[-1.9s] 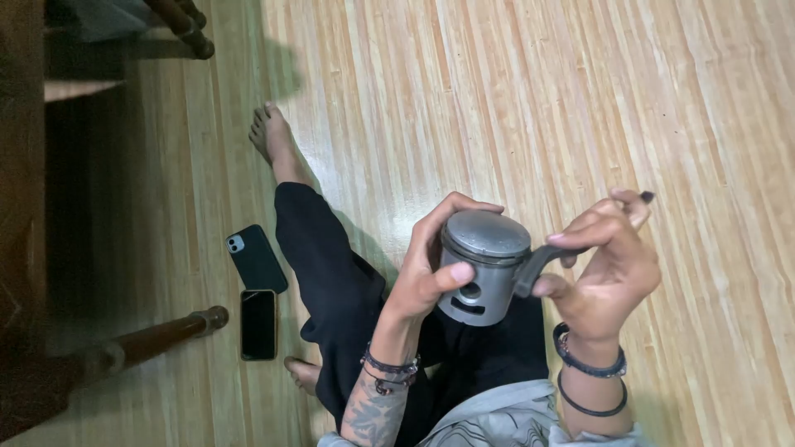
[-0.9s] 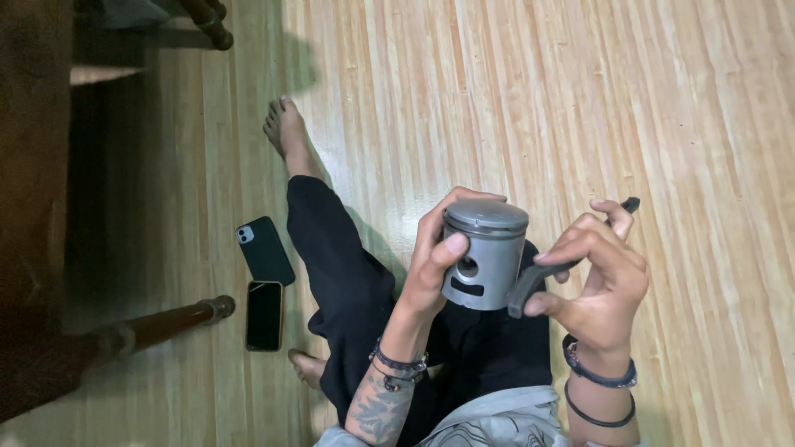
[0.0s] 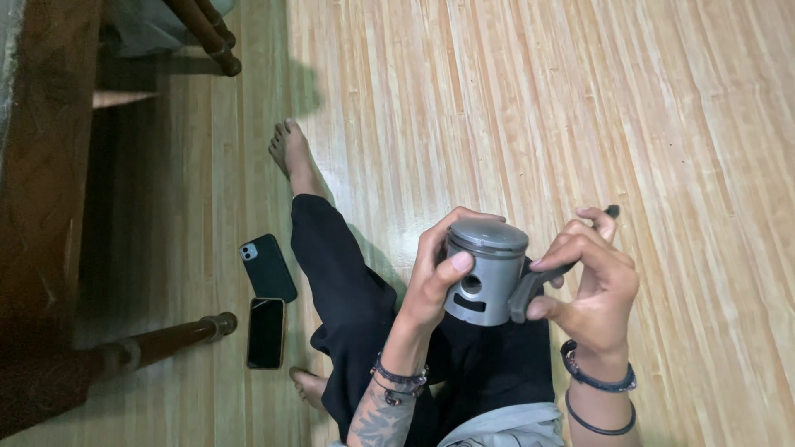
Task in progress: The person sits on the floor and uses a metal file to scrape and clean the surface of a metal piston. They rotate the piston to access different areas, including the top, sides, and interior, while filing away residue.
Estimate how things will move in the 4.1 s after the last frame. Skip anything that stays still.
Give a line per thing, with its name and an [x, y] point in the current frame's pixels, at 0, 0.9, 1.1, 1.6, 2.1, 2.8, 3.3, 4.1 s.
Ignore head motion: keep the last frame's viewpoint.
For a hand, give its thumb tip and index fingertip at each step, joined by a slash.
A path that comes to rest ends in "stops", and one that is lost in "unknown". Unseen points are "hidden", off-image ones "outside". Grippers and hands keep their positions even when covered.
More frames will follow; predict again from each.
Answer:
long dark file tool: [565, 262] [566, 249] [573, 246] [561, 264] [567, 253] [568, 249] [574, 250] [573, 273]
left hand: [468, 253]/[500, 222] [470, 245]/[495, 211] [467, 245]/[493, 204] [480, 254]/[482, 207] [481, 261]/[487, 210] [472, 262]/[480, 208] [479, 262]/[493, 215] [461, 261]/[501, 226]
right hand: [518, 318]/[534, 270] [521, 295]/[542, 256] [521, 288]/[545, 251] [505, 309]/[530, 269] [515, 306]/[540, 256] [521, 290]/[545, 253] [527, 291]/[554, 249] [527, 329]/[551, 271]

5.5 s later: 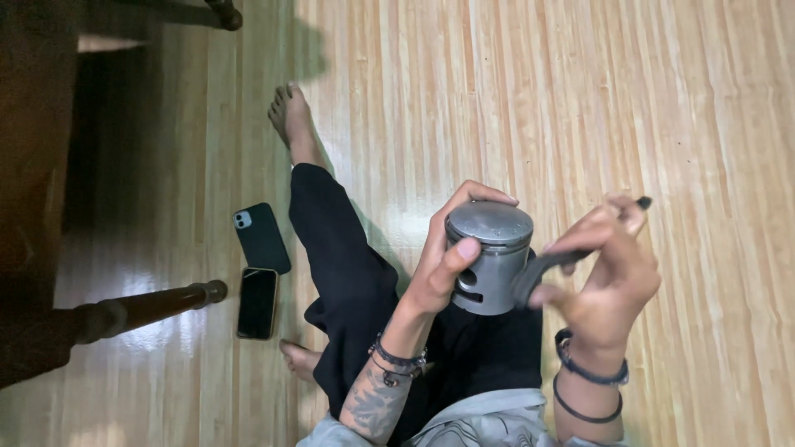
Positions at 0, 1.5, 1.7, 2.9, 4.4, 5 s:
grey metal piston: [488, 257] [490, 252] [488, 250] [506, 246] [489, 238] [483, 228]
long dark file tool: [578, 252] [599, 229] [579, 249] [605, 250] [515, 292] [515, 295]
left hand: [477, 243]/[510, 205] [491, 251]/[511, 200] [491, 249]/[510, 199] [518, 294]/[530, 207] [508, 259]/[490, 201] [512, 260]/[479, 194]
right hand: [529, 301]/[551, 254] [540, 266]/[567, 228] [514, 297]/[546, 250] [532, 297]/[564, 249] [518, 276]/[518, 288] [519, 263]/[519, 286]

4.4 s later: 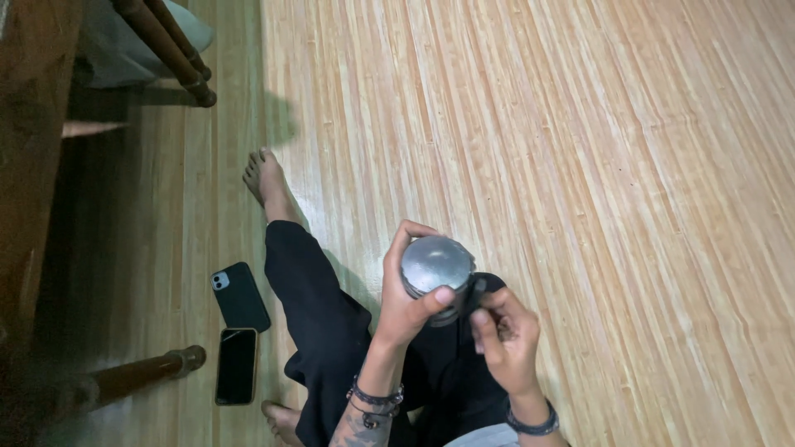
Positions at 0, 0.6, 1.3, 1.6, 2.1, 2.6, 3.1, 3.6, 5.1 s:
grey metal piston: [439, 274] [431, 267] [421, 267] [418, 268] [419, 267] [421, 271] [417, 271] [411, 267] [446, 281]
long dark file tool: [478, 323] [477, 325] [471, 336] [473, 335] [474, 336] [477, 334] [476, 335] [471, 337] [516, 281]
left hand: [453, 291]/[439, 242] [456, 293]/[427, 236] [448, 294]/[416, 237] [444, 294]/[413, 239] [444, 295]/[414, 238] [444, 296]/[416, 241] [435, 296]/[413, 240] [419, 285]/[405, 237] [464, 280]/[464, 249]
right hand: [479, 307]/[482, 319] [477, 295]/[481, 316] [465, 310]/[472, 327] [467, 309]/[473, 328] [466, 309]/[469, 326] [470, 305]/[474, 322] [467, 306]/[475, 325] [461, 315]/[466, 330] [469, 324]/[488, 284]

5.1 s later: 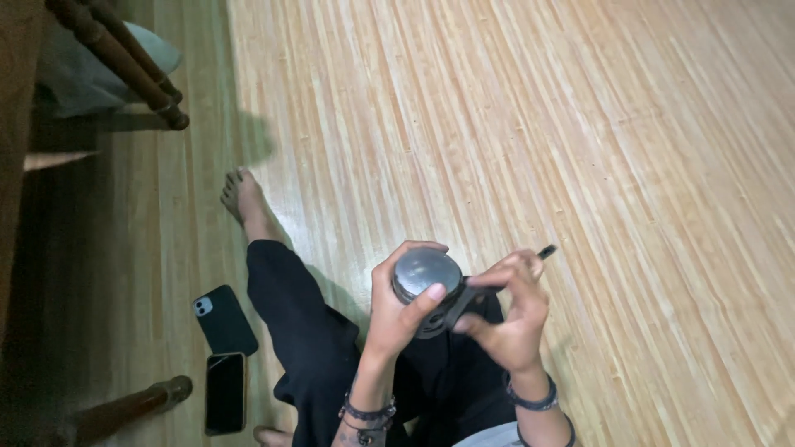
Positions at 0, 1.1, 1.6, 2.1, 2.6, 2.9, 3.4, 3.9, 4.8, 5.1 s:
grey metal piston: [429, 287] [423, 287] [426, 291] [422, 294] [434, 291] [434, 292] [434, 291] [479, 289] [513, 295] [513, 298]
long dark file tool: [497, 282] [504, 279] [481, 302] [480, 298] [510, 279] [503, 277] [497, 288] [509, 310] [532, 311] [535, 313]
left hand: [445, 285]/[444, 253] [391, 261]/[448, 242] [418, 267]/[444, 254] [407, 268]/[446, 262] [431, 282]/[440, 227] [420, 272]/[446, 231] [460, 296]/[453, 234] [474, 303]/[458, 237] [264, 434]/[229, 418] [264, 432]/[229, 417]
right hand: [454, 328]/[470, 286] [503, 277]/[491, 277] [464, 307]/[468, 301] [465, 311]/[463, 299] [493, 320]/[488, 278] [460, 322]/[479, 275] [450, 345]/[474, 299] [486, 336]/[472, 274] [518, 319]/[509, 268] [521, 322]/[510, 270]

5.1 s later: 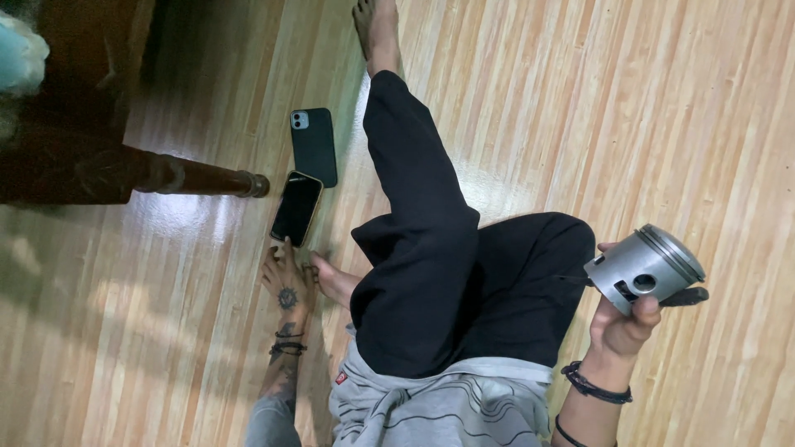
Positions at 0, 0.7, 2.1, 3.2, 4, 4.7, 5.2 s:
grey metal piston: [643, 271] [641, 278] [616, 238] stops
long dark file tool: [661, 297] [659, 304] [678, 293] [652, 283] [631, 280] [644, 279] [625, 278]
left hand: [310, 264]/[287, 238] [306, 264]/[282, 240] [638, 228]/[622, 199] [648, 256]/[648, 188] [642, 254]/[645, 191] [642, 243]/[650, 193] [651, 269]/[647, 185]
right hand: [648, 299]/[650, 240] [647, 308]/[649, 248] [681, 302]/[689, 266] [653, 282]/[666, 265] [620, 301]/[627, 269] [617, 288]/[659, 250] [610, 291]/[626, 255]

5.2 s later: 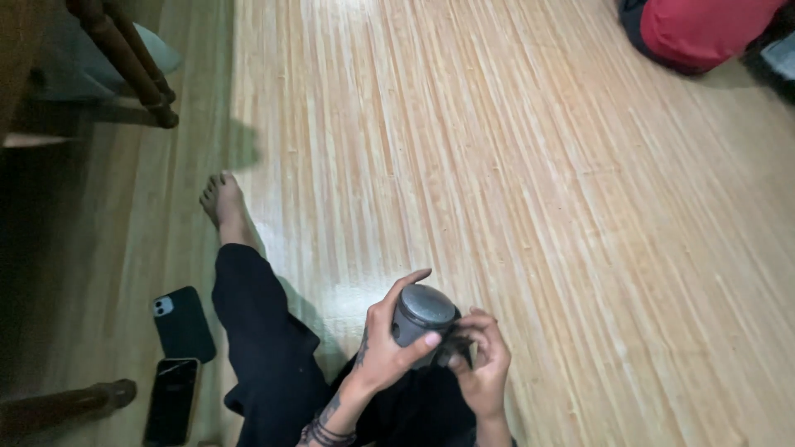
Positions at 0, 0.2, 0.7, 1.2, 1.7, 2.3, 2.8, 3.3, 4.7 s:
grey metal piston: [422, 323] [429, 324] [405, 265] [416, 286] [413, 287] [419, 279] [428, 301] [420, 292] [419, 289]
long dark file tool: [462, 343] [477, 332] [510, 323] [515, 327] [509, 291] [515, 306] [533, 315] [514, 318] [510, 304]
left hand: [441, 335]/[430, 271] [432, 311]/[446, 286] [378, 242]/[425, 236] [373, 246]/[444, 241] [392, 285]/[437, 261] [405, 299]/[430, 254] [451, 303]/[437, 269] [454, 302]/[425, 260] [457, 303]/[422, 257]
right hand: [451, 360]/[460, 323] [466, 338]/[476, 311] [505, 334]/[504, 301] [502, 328]/[507, 312] [486, 303]/[474, 304] [468, 316]/[459, 313] [497, 309]/[498, 315] [472, 312]/[469, 316] [467, 299]/[465, 298]

